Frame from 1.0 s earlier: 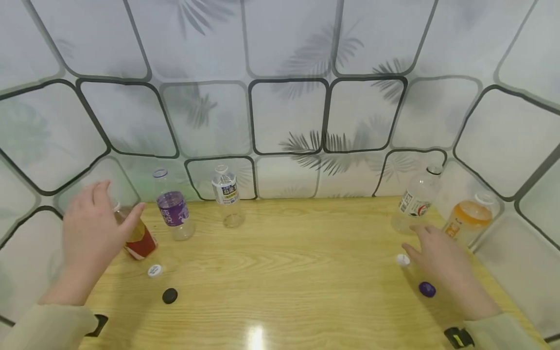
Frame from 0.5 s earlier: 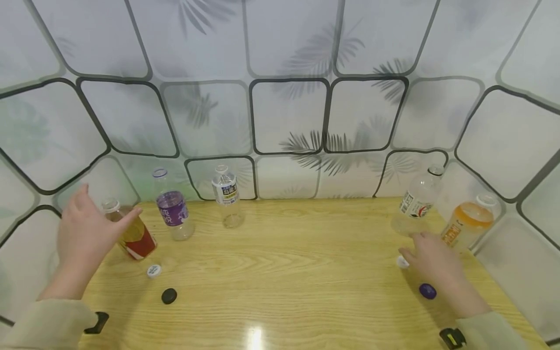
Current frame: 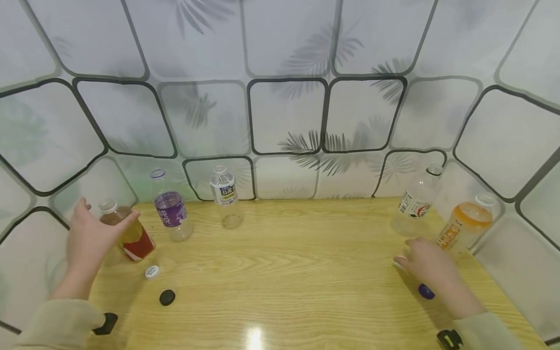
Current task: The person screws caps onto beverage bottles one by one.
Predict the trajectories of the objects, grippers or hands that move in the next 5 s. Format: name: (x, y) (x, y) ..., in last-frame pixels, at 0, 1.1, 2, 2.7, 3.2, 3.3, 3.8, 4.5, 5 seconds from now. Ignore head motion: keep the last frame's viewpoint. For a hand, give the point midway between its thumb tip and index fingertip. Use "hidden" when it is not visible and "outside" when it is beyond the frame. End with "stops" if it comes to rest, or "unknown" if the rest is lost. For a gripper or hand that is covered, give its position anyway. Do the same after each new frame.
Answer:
tea bottle with red and yellow label: (130, 234) (129, 234) (132, 235) (153, 231) (169, 228) (171, 227) (187, 223) (213, 218) (235, 217)
left hand: (110, 205) (118, 216) (127, 219) (154, 215) (170, 211) (173, 209) (189, 205) (217, 200) (238, 202)
right hand: (400, 251) (400, 264) (401, 264) stops

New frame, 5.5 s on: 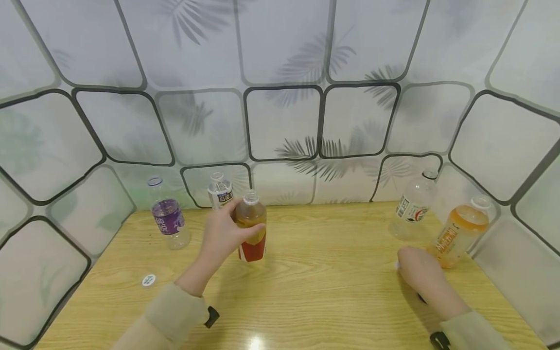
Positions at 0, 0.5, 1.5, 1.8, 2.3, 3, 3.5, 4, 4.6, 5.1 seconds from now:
tea bottle with red and yellow label: (252, 227) (265, 234) (290, 247) (293, 250) stops
white bottle cap: (397, 265) (398, 266) (397, 266) (397, 265) (397, 265) (398, 266) (398, 267) (381, 257) (362, 244) (348, 235)
left hand: (256, 212) (269, 217) (296, 232) (300, 235) (302, 238) (301, 243) (300, 246) stops
right hand: (402, 265) (402, 265) (401, 265) (401, 265) (402, 265) (401, 265) (402, 265) (384, 258) (364, 248) (351, 240)

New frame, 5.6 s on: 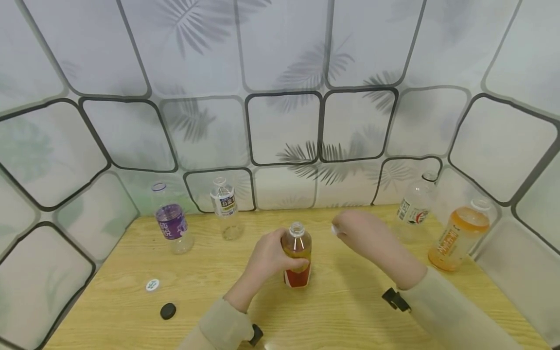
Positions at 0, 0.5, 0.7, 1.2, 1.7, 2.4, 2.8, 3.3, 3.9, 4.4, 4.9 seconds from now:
white bottle cap: (335, 229) (321, 225) (316, 224) (306, 221) (297, 226) stops
right hand: (338, 233) (327, 229) (321, 227) (311, 221) (302, 227) (299, 229) (294, 228) stops

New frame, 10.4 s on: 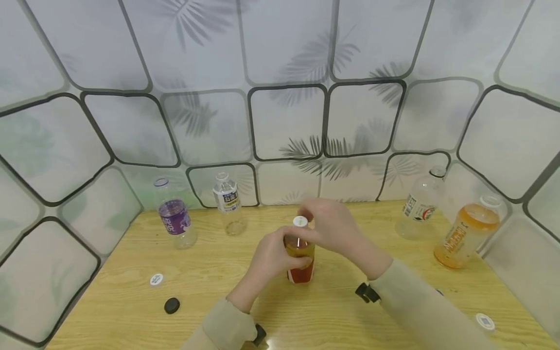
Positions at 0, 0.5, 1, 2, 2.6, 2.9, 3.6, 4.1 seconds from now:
right hand: (293, 225) (293, 225) (295, 227) (296, 225) (307, 240) (307, 248) (306, 252) (302, 255)

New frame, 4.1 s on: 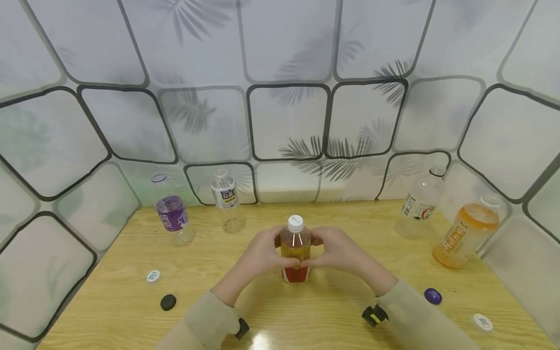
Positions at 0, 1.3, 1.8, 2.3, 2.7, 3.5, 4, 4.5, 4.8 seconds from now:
tea bottle with red and yellow label: (296, 252) (263, 235) (252, 229) (242, 230) stops
white bottle cap: (295, 223) (258, 206) (246, 202) (237, 202) stops
left hand: (299, 246) (264, 233) (253, 226) (242, 227) (240, 229) (238, 228) (238, 228) (234, 230) (224, 237)
right hand: (300, 254) (267, 234) (256, 228) (247, 229) (245, 230) (245, 229) (245, 231) (251, 234) (259, 237)

